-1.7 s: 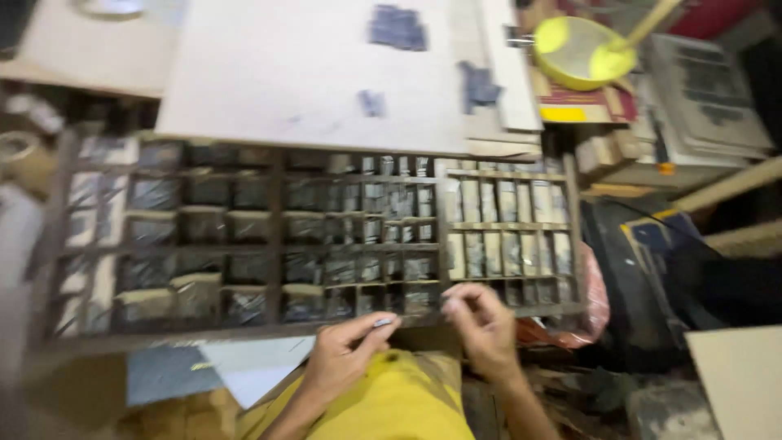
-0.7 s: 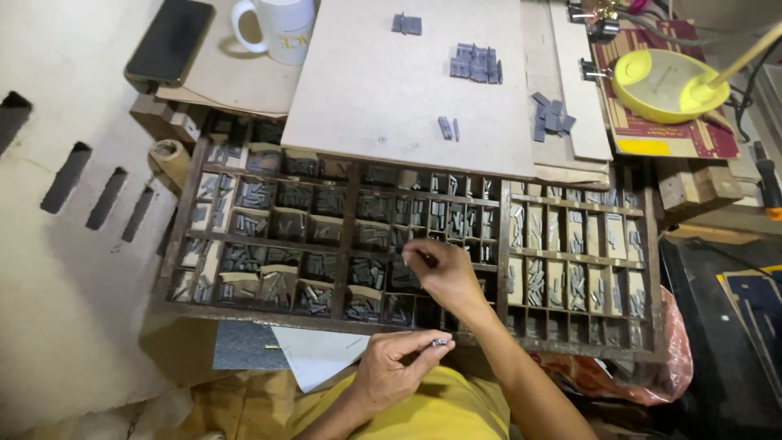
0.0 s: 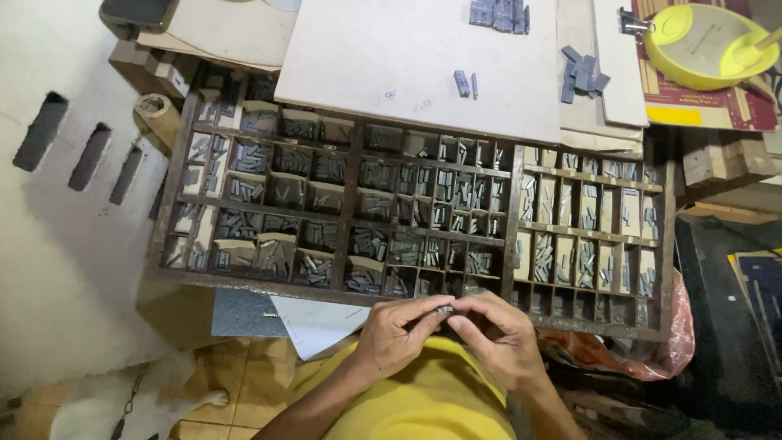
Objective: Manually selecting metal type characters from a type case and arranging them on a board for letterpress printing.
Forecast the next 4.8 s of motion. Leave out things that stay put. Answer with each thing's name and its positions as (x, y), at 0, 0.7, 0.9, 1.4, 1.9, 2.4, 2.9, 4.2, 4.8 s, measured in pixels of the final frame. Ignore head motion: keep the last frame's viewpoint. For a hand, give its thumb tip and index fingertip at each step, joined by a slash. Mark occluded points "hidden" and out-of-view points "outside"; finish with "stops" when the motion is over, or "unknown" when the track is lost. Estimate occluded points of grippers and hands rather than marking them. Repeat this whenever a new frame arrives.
small bunch of metal type: (445, 309) (445, 313) (446, 313) (440, 307) (436, 306) (437, 307) (430, 302) (442, 303) (439, 308)
right hand: (452, 322)/(448, 304) (450, 322)/(447, 305) (452, 321)/(448, 309) (469, 311)/(465, 310) (574, 273)/(573, 265) (554, 188)/(552, 184) (522, 260)/(540, 237) (515, 273)/(509, 265) (446, 314)/(443, 307)

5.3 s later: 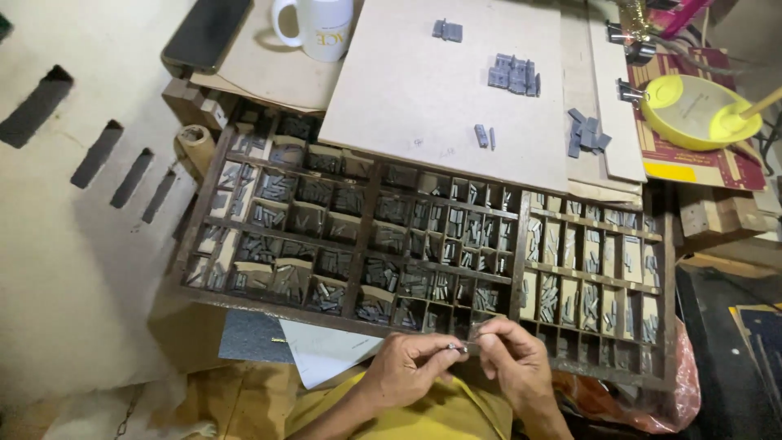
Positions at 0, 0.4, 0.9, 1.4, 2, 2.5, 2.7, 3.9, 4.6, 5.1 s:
small bunch of metal type: (457, 348) (448, 253) (478, 341) (477, 344) (467, 331) (468, 330) (469, 332) hidden hidden hidden
left hand: (456, 351)/(466, 347) (450, 260)/(447, 273) (476, 351)/(489, 330) (480, 351)/(492, 333) (467, 338)/(477, 318) (468, 338)/(478, 317) (469, 341)/(475, 317) (439, 315)/(442, 293) (438, 314)/(445, 294) (423, 295)/(430, 278)
right hand: (483, 340)/(477, 337) (490, 339)/(483, 335) (491, 338)/(517, 318) (490, 342)/(514, 320) (555, 255)/(561, 252) (492, 329)/(483, 321) (474, 346)/(471, 326) (565, 298)/(562, 288) (539, 282)/(542, 264) (474, 141)/(482, 123)

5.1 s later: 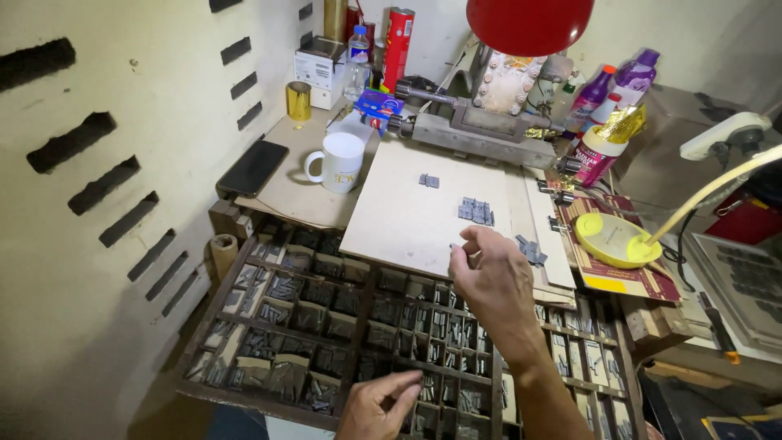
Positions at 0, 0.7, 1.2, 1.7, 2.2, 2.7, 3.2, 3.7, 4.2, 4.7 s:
short stack of metal type: (456, 249) (454, 410) (469, 381) (407, 313) (391, 298) (393, 282) (370, 274) (360, 281) (332, 302) (324, 326)
long row of metal type: (475, 218) (475, 218) (475, 218) (475, 218) (475, 218) (475, 218) (475, 218) (479, 240) (484, 272) (484, 272)
shorter row of metal type: (475, 205) (475, 205) (475, 205) (475, 205) (475, 205) (475, 205) (475, 205) (475, 205) (470, 205) (471, 244)
left hand: (417, 386)/(422, 372) (449, 419)/(459, 404) (466, 385)/(473, 370) (408, 321)/(409, 306) (397, 302)/(400, 292) (402, 291)/(402, 280) (376, 283)/(380, 274) (364, 287)/(370, 278) (336, 312)/(344, 300) (327, 329)/(336, 319)
right hand: (454, 255)/(459, 243) (462, 417)/(456, 408) (475, 394)/(473, 375) (589, 324)/(603, 309) (561, 317)/(581, 297) (564, 314)/(584, 295) (501, 232)/(514, 241) (468, 233)/(489, 242) (475, 201)/(499, 217) (467, 239)/(487, 247)

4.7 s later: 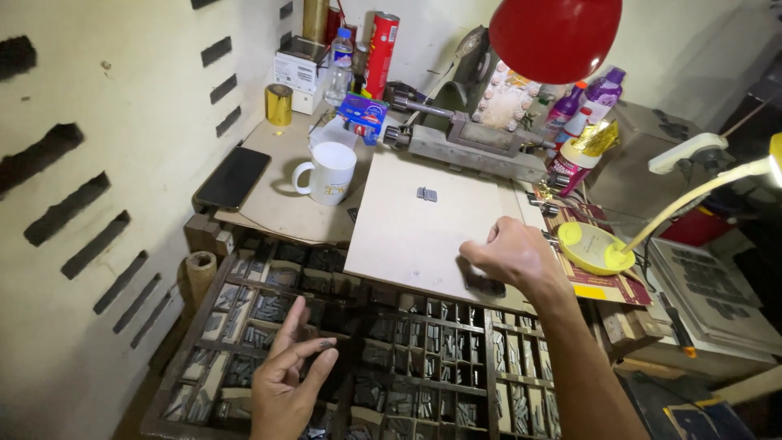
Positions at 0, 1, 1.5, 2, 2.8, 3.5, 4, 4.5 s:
pale wooden board: (435, 230) (442, 233) (437, 232) (444, 222) (452, 200) stops
short stack of metal type: (328, 346) hidden hidden hidden hidden (467, 389) (470, 403) (468, 420)
shorter row of metal type: (479, 258) (478, 202) stops
left hand: (333, 349)/(340, 337) (449, 367)/(455, 344) (442, 353)/(446, 324) (426, 315)/(446, 294) (436, 273)/(436, 272) (465, 397)/(468, 383) (467, 410)/(470, 394) (464, 425)/(468, 416)
right hand: (468, 250)/(489, 258) (557, 195)/(549, 215) (594, 276)/(567, 263) (576, 289)/(543, 294) (560, 240)/(538, 240) (481, 408)/(476, 391) (473, 414)/(469, 398) (477, 423)/(475, 417)

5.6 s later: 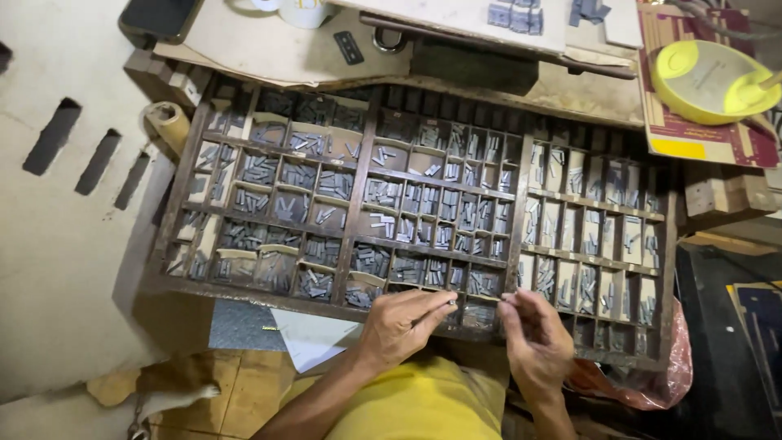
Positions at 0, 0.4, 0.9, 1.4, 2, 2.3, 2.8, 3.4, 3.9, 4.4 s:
short stack of metal type: (451, 302) (453, 306) (446, 294) (440, 284) (444, 295) hidden hidden hidden hidden hidden
long row of metal type: (514, 20) (514, 20) (514, 20) (514, 20) (514, 20) (514, 20) (514, 20) (514, 20) (514, 20) (482, 22)
left hand: (454, 313)/(455, 294) (452, 316)/(457, 296) (442, 306)/(448, 288) (438, 292)/(443, 277) (442, 303)/(447, 284) (404, 307)/(407, 306) (290, 285)/(283, 264) (380, 168)/(377, 108) (448, 88)/(460, 4) (470, 29)/(472, 9)
right hand: (505, 313)/(516, 294) (476, 327)/(494, 300) (504, 272)/(504, 269) (568, 193)/(563, 188) (451, 298)/(446, 294) (443, 306)/(439, 293) (511, 218)/(509, 213) (535, 45)/(532, 10) (513, 49)/(510, 15) (514, 16)/outside

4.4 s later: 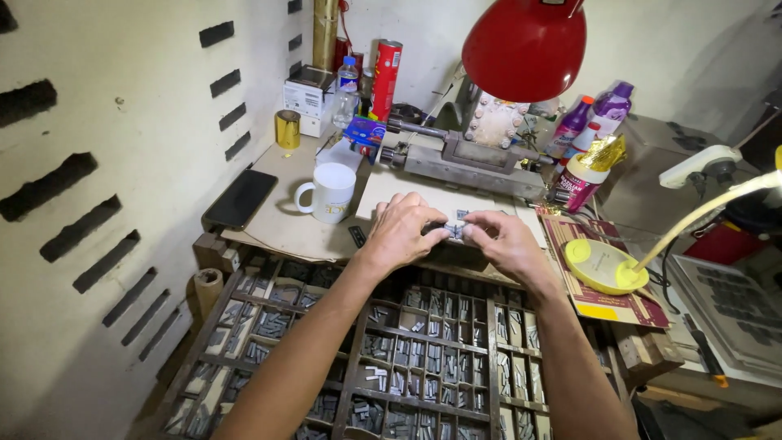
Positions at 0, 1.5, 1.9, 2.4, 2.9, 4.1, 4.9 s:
long row of metal type: (453, 231) (445, 230) (445, 230) (446, 231) (462, 236) outside outside
left hand: (446, 233)/(446, 222) (510, 223)/(510, 208) (427, 234)/(434, 217) (428, 243)/(436, 223) (436, 253)/(442, 221) outside outside
right hand: (471, 229)/(466, 217) (531, 226)/(528, 212) (474, 248)/(471, 235) (448, 243)/(451, 229) (461, 248)/(463, 227) outside outside

